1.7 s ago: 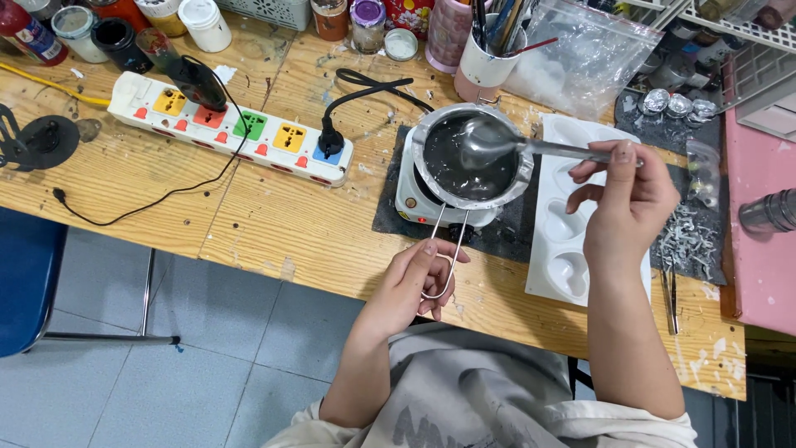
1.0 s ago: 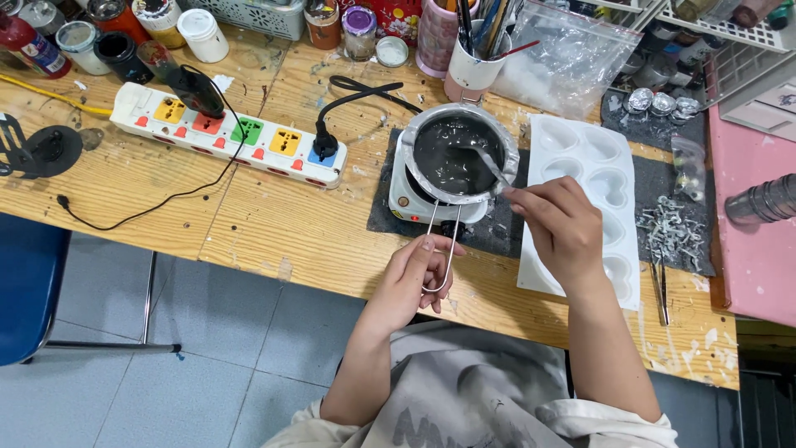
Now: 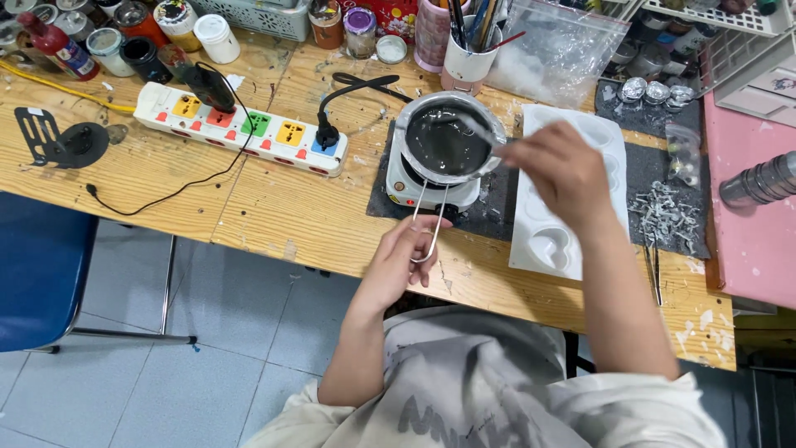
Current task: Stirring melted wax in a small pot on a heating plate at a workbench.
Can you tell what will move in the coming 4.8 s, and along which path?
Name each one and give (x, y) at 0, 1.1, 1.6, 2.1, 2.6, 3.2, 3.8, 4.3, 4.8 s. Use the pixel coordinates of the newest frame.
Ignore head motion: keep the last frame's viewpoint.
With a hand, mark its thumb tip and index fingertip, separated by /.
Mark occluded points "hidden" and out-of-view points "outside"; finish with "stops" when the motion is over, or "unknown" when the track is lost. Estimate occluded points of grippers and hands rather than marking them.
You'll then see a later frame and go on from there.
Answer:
metal spoon: (480, 131) (494, 125) (452, 109) (483, 103) (485, 151) (507, 107) (541, 120) (521, 141) (499, 178)
left hand: (418, 220)/(448, 225) (428, 229)/(449, 214) (427, 230)/(453, 221) (426, 228)/(451, 220) (426, 226)/(452, 221) (417, 225)/(437, 207) stops
right hand: (511, 156)/(505, 145) (517, 95)/(524, 100) (457, 84)/(460, 82) (506, 115)/(500, 107) (513, 134)/(510, 141) (527, 101)/(535, 97) (598, 117)/(588, 127) (572, 155)/(565, 155) (543, 193)/(539, 196)

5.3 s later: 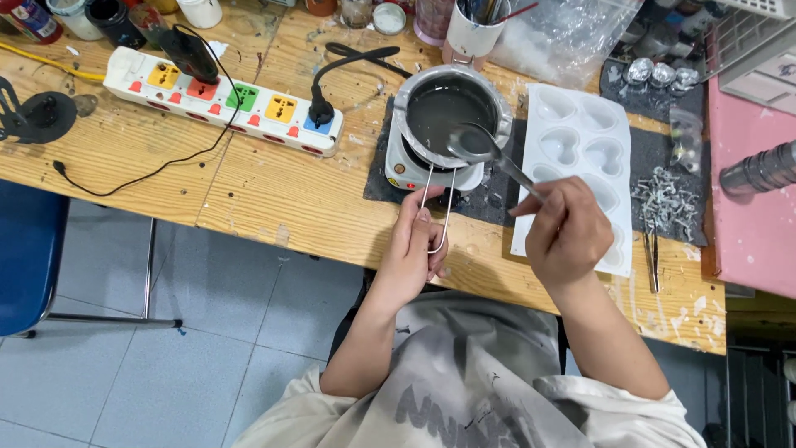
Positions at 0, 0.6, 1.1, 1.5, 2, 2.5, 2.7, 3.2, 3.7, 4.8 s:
metal spoon: (507, 167) (523, 61) (532, 57) (544, 72) (559, 69) (554, 71) (549, 73) (551, 75) (566, 120) (480, 127)
small metal pot with wire handle: (451, 117) (457, 119) (464, 123) (466, 123) (467, 126) (465, 125) (469, 126) (465, 124) stops
left hand: (427, 210)/(444, 193) (408, 204)/(431, 187) (405, 203)/(429, 186) (406, 204)/(431, 189) (406, 205)/(430, 190) (405, 206)/(430, 190) (407, 205)/(431, 190) (409, 206)/(434, 190) (411, 206)/(435, 190) (433, 210)/(452, 200)
right hand: (555, 189)/(550, 192) (600, 44)/(580, 57) (615, 33)/(590, 45) (634, 55)/(606, 65) (642, 69)/(618, 74) (633, 71)/(609, 77) (631, 70)/(605, 77) (632, 66)/(607, 72) (647, 119)/(621, 122) (507, 112)/(500, 113)

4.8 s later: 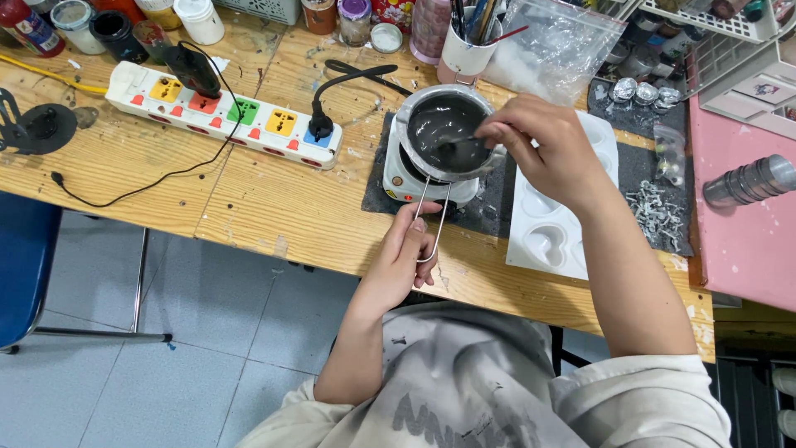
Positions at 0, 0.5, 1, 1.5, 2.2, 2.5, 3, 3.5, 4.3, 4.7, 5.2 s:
metal spoon: (465, 142) (470, 169) (470, 169) (470, 169) (465, 175) (479, 141) (491, 143) (491, 140) (482, 151) (477, 166) (477, 166)
left hand: (421, 221)/(440, 211) (424, 220)/(443, 211) (425, 219)/(441, 210) (424, 222)/(442, 211) (426, 221)/(443, 211) (423, 223)/(442, 213) (427, 225)/(444, 213) (442, 236)/(453, 218) (455, 239)/(464, 225) (417, 218)/(463, 233) (438, 241)/(430, 213)
right hand: (491, 127)/(485, 128) (521, 213)/(534, 161) (486, 207)/(483, 194) (540, 149)/(544, 147) (482, 190)/(474, 171) (510, 124)/(512, 119) (528, 130)/(515, 131) (524, 141)/(517, 137) (521, 154)/(514, 146) (520, 179)/(532, 163) (447, 248)/(460, 214)

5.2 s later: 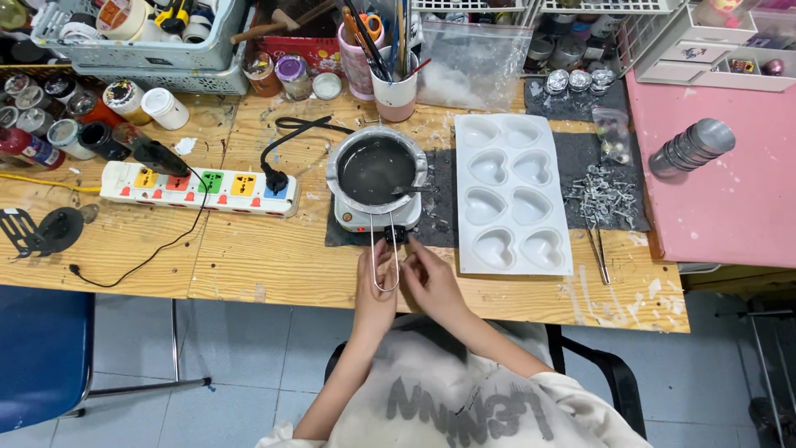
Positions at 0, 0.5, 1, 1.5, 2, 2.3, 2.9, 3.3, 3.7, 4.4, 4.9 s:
white silicone heart mold: (511, 193) (511, 193) (511, 193) (511, 193) (511, 193) (511, 193) (511, 193) (508, 201) (488, 204) stops
left hand: (392, 266)/(382, 241) (399, 269)/(386, 239) (405, 265)/(381, 236) (403, 265)/(388, 236) (405, 266)/(385, 237) (406, 267)/(386, 239) (464, 268)/(459, 262) (478, 261)/(461, 269) (450, 258)/(434, 269) (442, 268)/(435, 270) (439, 273)/(431, 276)
right hand: (405, 269)/(410, 236) (403, 275)/(409, 233) (403, 271)/(412, 230) (398, 275)/(395, 236) (402, 272)/(405, 233) (404, 272)/(406, 230) (568, 151)/(581, 143) (544, 162)/(549, 160) (549, 152)/(551, 147) (490, 152)/(483, 145) (393, 166)/(389, 158)

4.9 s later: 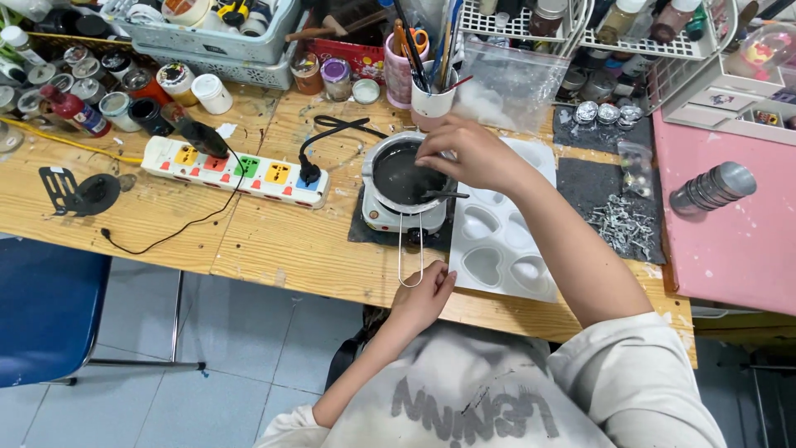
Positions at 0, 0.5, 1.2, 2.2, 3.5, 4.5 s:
metal spoon: (446, 194) (444, 196) (427, 178) (458, 173) (614, 226) (610, 245)
left hand: (455, 276)/(446, 279) (407, 264)/(427, 271) (416, 265)/(434, 268) (414, 267)/(422, 280) (418, 279)/(431, 279) (499, 274)/(496, 243)
right hand: (426, 166)/(423, 159) (455, 212)/(453, 193) (445, 182)/(434, 172) (496, 188)/(487, 187) (649, 269)/(648, 257) (579, 304)/(599, 272)

